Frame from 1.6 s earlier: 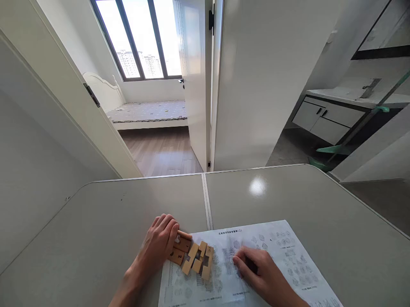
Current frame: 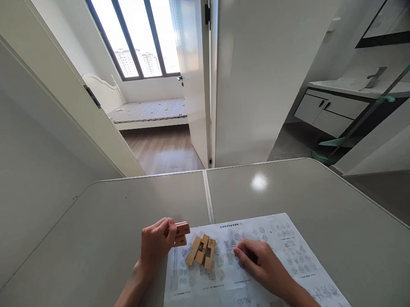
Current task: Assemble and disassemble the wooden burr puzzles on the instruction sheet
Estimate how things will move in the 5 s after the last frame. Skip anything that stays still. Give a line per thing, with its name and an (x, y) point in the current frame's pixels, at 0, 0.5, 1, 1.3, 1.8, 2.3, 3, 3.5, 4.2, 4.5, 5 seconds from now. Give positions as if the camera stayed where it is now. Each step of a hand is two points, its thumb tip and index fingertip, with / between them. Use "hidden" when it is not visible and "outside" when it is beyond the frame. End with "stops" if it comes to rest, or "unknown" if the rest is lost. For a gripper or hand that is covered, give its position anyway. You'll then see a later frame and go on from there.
reddish-brown flat wooden cross puzzle: (180, 234) (245, 246) (242, 232) (247, 231) (245, 228) (250, 222) (245, 226) stops
left hand: (170, 222)/(169, 239) (233, 224)/(231, 248) (229, 211)/(223, 237) (233, 218)/(230, 240) (231, 222)/(237, 234) (242, 235)/(242, 241) (241, 242)/(245, 244) stops
right hand: (234, 249)/(241, 265) (241, 265)/(247, 280) (260, 233)/(261, 255) (267, 226)/(256, 240) (261, 224)/(251, 234) (268, 219)/(256, 220) (257, 229)/(247, 225) (257, 229)/(247, 223) stops

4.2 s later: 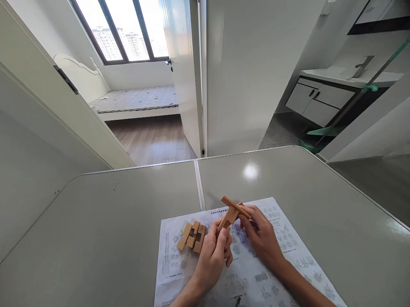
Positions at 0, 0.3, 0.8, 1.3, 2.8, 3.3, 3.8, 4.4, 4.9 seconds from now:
reddish-brown flat wooden cross puzzle: (233, 212) (232, 213) (233, 213) (233, 214) (231, 216) (230, 219) (228, 220) (223, 218) (223, 218)
left hand: (228, 226)/(232, 228) (227, 226)/(231, 229) (227, 226)/(231, 229) (227, 227)/(232, 226) (226, 227)/(231, 232) (227, 227)/(233, 229) (226, 225)/(229, 235) (220, 221)/(225, 230) (220, 221)/(226, 228)
right hand: (242, 216)/(235, 209) (242, 216)/(235, 210) (243, 217)/(236, 208) (242, 218)/(235, 208) (240, 220)/(234, 214) (240, 223)/(234, 220) (237, 226)/(229, 220) (242, 219)/(238, 210) (250, 210)/(245, 203)

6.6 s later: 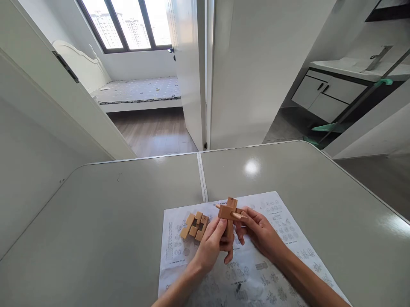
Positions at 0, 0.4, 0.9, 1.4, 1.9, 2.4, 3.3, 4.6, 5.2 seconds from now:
reddish-brown flat wooden cross puzzle: (230, 212) (231, 213) (232, 210) (233, 207) (240, 203) (263, 188) (267, 188) stops
left hand: (228, 218)/(233, 229) (231, 224)/(235, 233) (233, 226)/(237, 245) (222, 214)/(227, 237) (221, 212)/(229, 233) (233, 221)/(232, 235) (238, 226)/(231, 237) (249, 248)/(241, 253) (201, 250)/(200, 211)
right hand: (241, 213)/(238, 224) (241, 213)/(239, 222) (243, 211)/(236, 210) (241, 214)/(236, 214) (242, 212)/(239, 216) (264, 196)/(263, 194) (265, 194)/(264, 189) (252, 202)/(250, 204) (251, 200)/(249, 204)

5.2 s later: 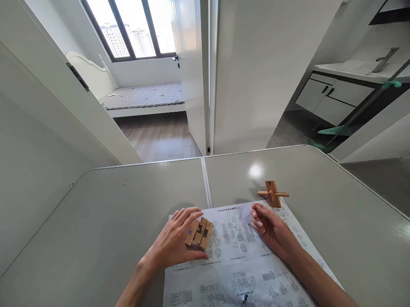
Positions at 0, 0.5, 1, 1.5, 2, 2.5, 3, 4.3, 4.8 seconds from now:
light notched wooden block: (192, 233) (194, 235) (209, 236) (197, 221) (200, 222) (211, 242) (211, 249) stops
light notched wooden block: (200, 231) (201, 232) (216, 236) (216, 235) (216, 235) (216, 235) (217, 234) (204, 225) (220, 241)
light notched wooden block: (207, 235) (208, 236) (225, 237) (228, 238) (230, 231) (230, 231) (230, 232) (233, 234) (234, 242)
left hand: (207, 257)/(205, 216) (203, 257)/(208, 219) (209, 253)/(213, 219) (182, 211)/(202, 211) (188, 211)/(208, 223) (220, 254)/(208, 249) (212, 245)/(211, 225) (205, 234)/(201, 213) (221, 254)/(220, 229)
right hand: (257, 207)/(255, 210) (254, 209)/(251, 213) (234, 246)/(228, 225) (233, 252)/(222, 226) (233, 246)/(227, 220) (233, 245)/(228, 219) (233, 245)/(228, 220) (235, 247)/(230, 222) (231, 260)/(232, 228)

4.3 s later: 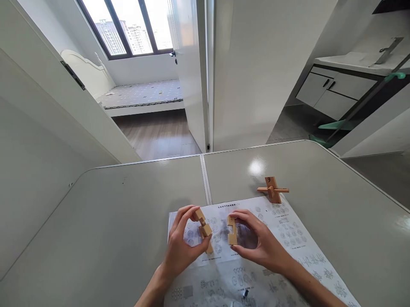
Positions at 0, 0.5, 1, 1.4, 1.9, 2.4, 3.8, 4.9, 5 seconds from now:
light notched wooden block: (203, 223) (219, 238) (225, 246) (223, 244) (224, 244) (224, 244) (225, 251) (227, 256) (227, 258)
light notched wooden block: (232, 230) (232, 238) (227, 245) (227, 244) (227, 240) (223, 242) (221, 245) (227, 249) (227, 251)
left hand: (204, 231)/(200, 210) (221, 250)/(218, 226) (226, 257)/(225, 231) (226, 259)/(225, 228) (225, 256)/(223, 227) (225, 257)/(224, 228) (228, 267)/(224, 233) (223, 254)/(228, 239) (223, 254)/(229, 240)
right hand: (234, 244)/(229, 219) (230, 256)/(231, 225) (229, 249)/(230, 237) (235, 239)/(223, 232) (234, 242)/(227, 234) (236, 243)/(230, 238) (237, 249)/(231, 241) (233, 256)/(225, 251) (234, 255)/(225, 253)

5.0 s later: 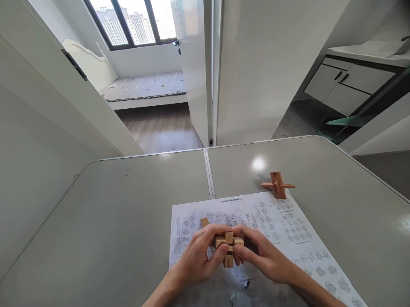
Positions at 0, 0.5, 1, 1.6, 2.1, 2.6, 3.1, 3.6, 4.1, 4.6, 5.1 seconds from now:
light notched wooden block: (205, 224) (205, 224) (205, 224) (205, 224) (205, 224) (205, 224) (205, 224) (205, 224) (216, 246) (217, 251) (216, 252)
light notched wooden block: (229, 250) (229, 252) (229, 244) (229, 244) (229, 246) (227, 243) (221, 242) (200, 223) (206, 227) (207, 220) (213, 224)
light notched wooden block: (229, 243) (229, 244) (228, 238) (227, 237) (227, 238) (225, 235) (221, 234) (202, 214) (212, 218) (208, 212) (212, 217)
left hand: (225, 246)/(231, 233) (224, 244)/(232, 236) (235, 266)/(229, 229) (237, 268)/(228, 228) (237, 267)/(230, 229) (240, 269)/(228, 231) (217, 230)/(224, 225) (196, 210)/(204, 209) (203, 214)/(213, 212) (209, 226)/(214, 208) (223, 240)/(216, 210)
right hand: (236, 247)/(227, 245) (235, 245)/(227, 247) (235, 241)/(229, 237) (235, 240)/(229, 236) (234, 240)/(227, 238) (234, 240)/(228, 241) (234, 241)/(226, 233) (228, 248)/(222, 242) (226, 252)/(214, 230) (224, 251)/(212, 233) (224, 254)/(219, 249)

